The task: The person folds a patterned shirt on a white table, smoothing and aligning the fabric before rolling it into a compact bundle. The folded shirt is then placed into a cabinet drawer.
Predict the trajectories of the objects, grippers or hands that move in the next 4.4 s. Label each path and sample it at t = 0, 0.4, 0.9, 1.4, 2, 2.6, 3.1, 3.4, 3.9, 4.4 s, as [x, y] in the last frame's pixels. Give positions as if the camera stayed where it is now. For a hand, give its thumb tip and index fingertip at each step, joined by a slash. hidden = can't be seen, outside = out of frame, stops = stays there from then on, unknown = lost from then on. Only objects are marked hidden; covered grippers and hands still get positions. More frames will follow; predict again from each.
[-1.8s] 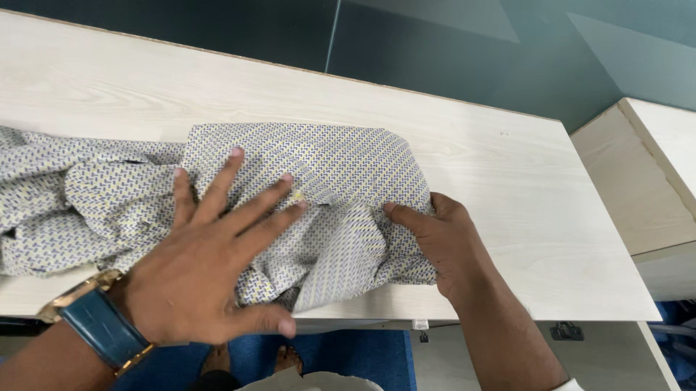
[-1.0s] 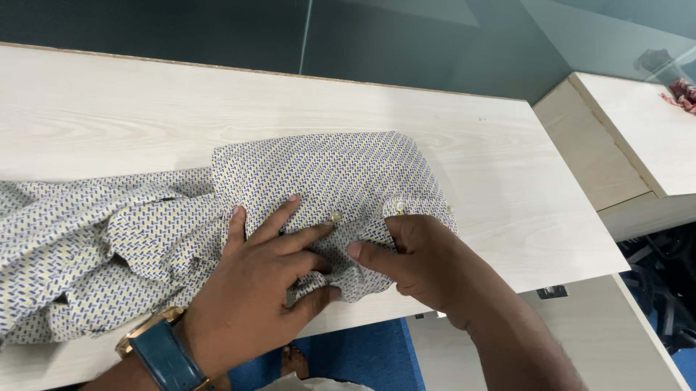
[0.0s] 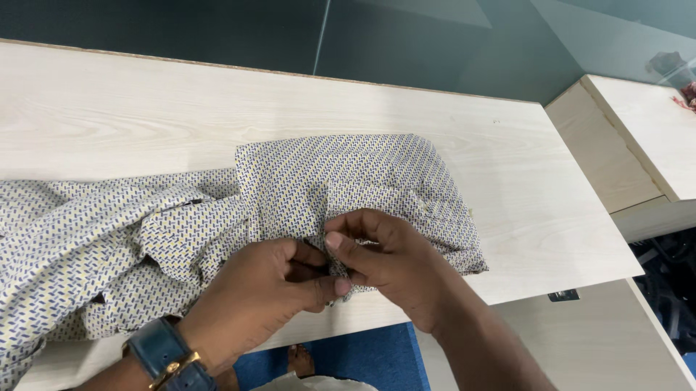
white patterned collared shirt: [261, 223] [255, 223] [260, 222] [259, 219] [257, 214] [261, 210] [249, 204] [289, 163] [207, 195] [203, 178]
left hand: [342, 286]/[329, 282] [324, 279]/[309, 285] [332, 296]/[325, 285] [324, 284]/[306, 313] [322, 272]/[323, 210] [321, 274]/[322, 213] [318, 263]/[313, 195] [270, 261]/[255, 199] [190, 303]/[92, 238] [181, 269]/[69, 182]
right hand: [335, 236]/[326, 235] [335, 240]/[325, 250] [332, 275]/[330, 273] [347, 244]/[345, 230] [409, 212]/[439, 205] [456, 200]/[441, 213] [396, 184]/[424, 165] [408, 120]/[448, 93] [206, 290]/[165, 201] [212, 239]/[224, 170]

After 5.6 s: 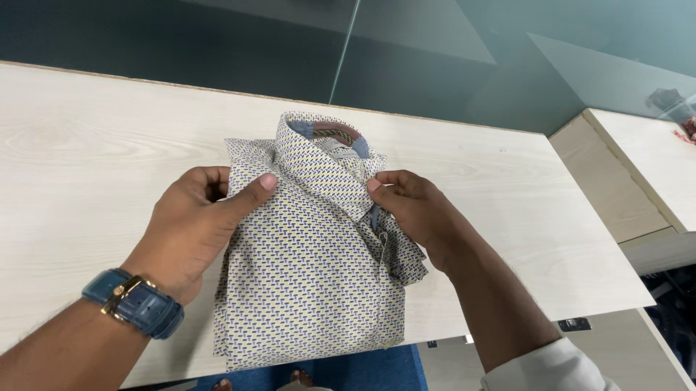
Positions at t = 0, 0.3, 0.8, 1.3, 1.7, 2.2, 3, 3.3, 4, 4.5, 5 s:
white patterned collared shirt: [313, 244] [309, 239] [314, 240] [321, 235] [311, 239] [323, 230] [330, 241] [333, 239] [333, 239] [323, 240] [321, 220]
left hand: [267, 180]/[251, 188] [271, 176]/[250, 165] [290, 171]/[264, 194] [325, 186]/[290, 184] [318, 186]/[294, 207] [328, 173]/[306, 194] [362, 197]/[317, 224] [363, 197]/[322, 224] [365, 196]/[325, 221] [316, 164]/[284, 158] [290, 153]/[269, 147]
right hand: [370, 182]/[372, 183] [366, 170]/[362, 178] [378, 157]/[370, 181] [360, 192]/[346, 187] [344, 201]/[330, 203] [380, 168]/[365, 166] [378, 201]/[388, 194] [378, 194]/[384, 190] [379, 204]/[383, 193] [384, 180]/[384, 189] [391, 164]/[387, 151]

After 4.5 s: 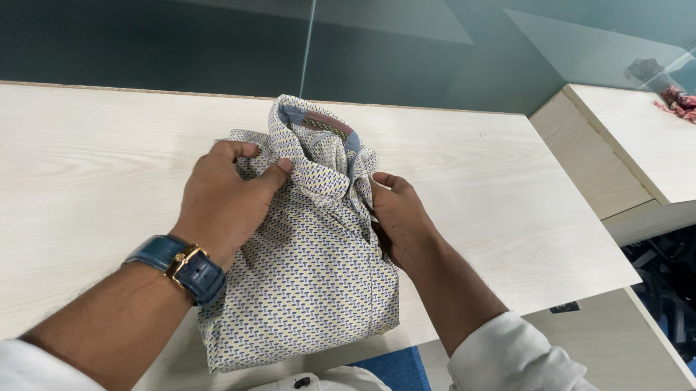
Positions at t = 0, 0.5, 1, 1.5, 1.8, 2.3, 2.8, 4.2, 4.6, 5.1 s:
white patterned collared shirt: [304, 241] [300, 221] [299, 221] [302, 225] [303, 231] [295, 226] [291, 225] [289, 221] [289, 224] [308, 242]
left hand: [285, 164]/[254, 160] [256, 155]/[236, 150] [269, 163]/[217, 163] [338, 225]/[301, 163] [342, 251]/[294, 174] [333, 243]/[287, 162] [338, 245]/[291, 171] [327, 232]/[307, 186] [315, 219]/[242, 177] [299, 195]/[285, 229]
right hand: [362, 172]/[365, 181] [368, 156]/[363, 142] [363, 160]/[377, 157] [334, 156]/[361, 145] [327, 173]/[358, 162] [328, 198]/[332, 173] [331, 208]/[349, 201] [331, 181]/[353, 178] [348, 191]/[349, 191] [357, 199]/[357, 218]

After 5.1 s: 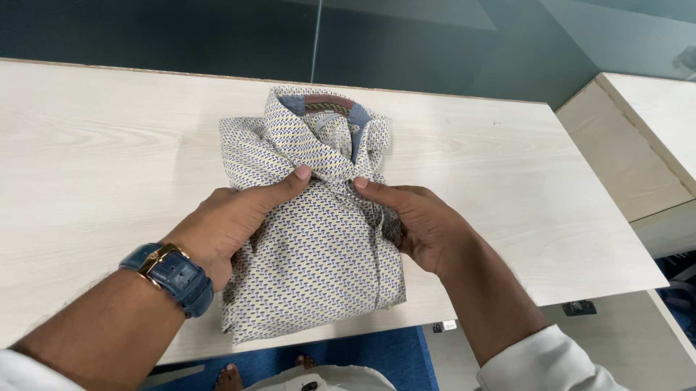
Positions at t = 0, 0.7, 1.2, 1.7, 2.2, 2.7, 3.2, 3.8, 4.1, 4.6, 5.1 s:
white patterned collared shirt: [310, 219] [365, 255] [383, 287] [406, 333] outside outside outside outside outside [550, 320] [499, 296]
left hand: [302, 170]/[289, 206] [330, 215]/[312, 235] [341, 235]/[317, 247] [366, 252]/[342, 264] [378, 311]/[353, 300] [403, 356]/[388, 342] outside outside [502, 357]/[473, 367] [451, 300]/[437, 303] [398, 294]/[396, 292]
right hand: [360, 180]/[361, 202] [360, 214]/[348, 217] [376, 206]/[353, 225] [403, 234]/[378, 250] [418, 288]/[396, 286] [438, 336]/[411, 329] [529, 385]/[493, 381] outside [540, 364]/[513, 359] [491, 294]/[468, 284] [469, 298]/[458, 290]

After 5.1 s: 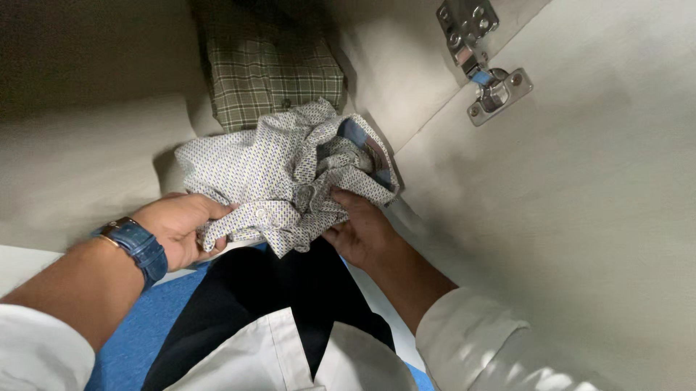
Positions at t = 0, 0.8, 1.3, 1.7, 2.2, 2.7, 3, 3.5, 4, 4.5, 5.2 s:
white patterned collared shirt: [283, 179] [261, 156] [183, 89] [173, 99] [147, 103] [191, 138] stops
left hand: [237, 205]/[238, 202] [225, 204]/[233, 193] [224, 156]/[236, 158] [182, 154]/[195, 155] [159, 144]/[167, 141] [228, 196]/[225, 199] [234, 210]/[216, 208] [240, 227]/[190, 173] [251, 264]/[202, 155] [250, 282]/[200, 165] [245, 314]/[158, 191]
right hand: [334, 188]/[326, 180] [338, 167]/[334, 160] [277, 111]/[291, 96] [303, 155]/[306, 154] [309, 154]/[311, 162] [304, 157]/[307, 169] [291, 169]/[297, 179] [275, 199]/[293, 184] [269, 255]/[278, 150] [260, 265]/[275, 159] [247, 309]/[249, 191]

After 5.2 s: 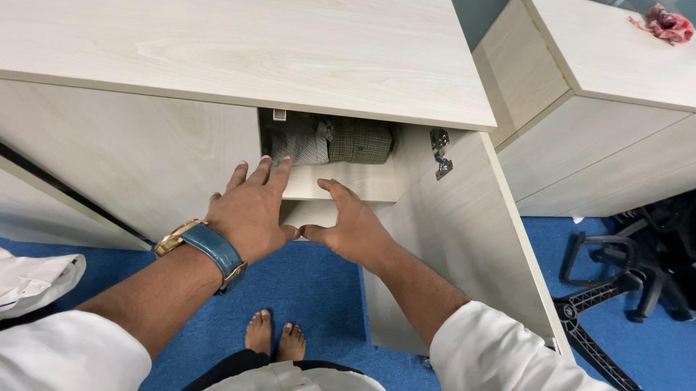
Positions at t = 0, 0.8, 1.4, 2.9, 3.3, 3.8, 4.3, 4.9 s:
left hand: [297, 240]/[285, 160] [241, 255]/[233, 169] [155, 328]/[157, 225] [42, 386]/[21, 283] [1, 377]/outside outside outside outside
right hand: [300, 235]/[323, 181] [249, 251]/[284, 194] [167, 318]/[221, 246] [41, 366]/[115, 290] outside/[59, 285] outside/[32, 283] outside/[18, 275] outside

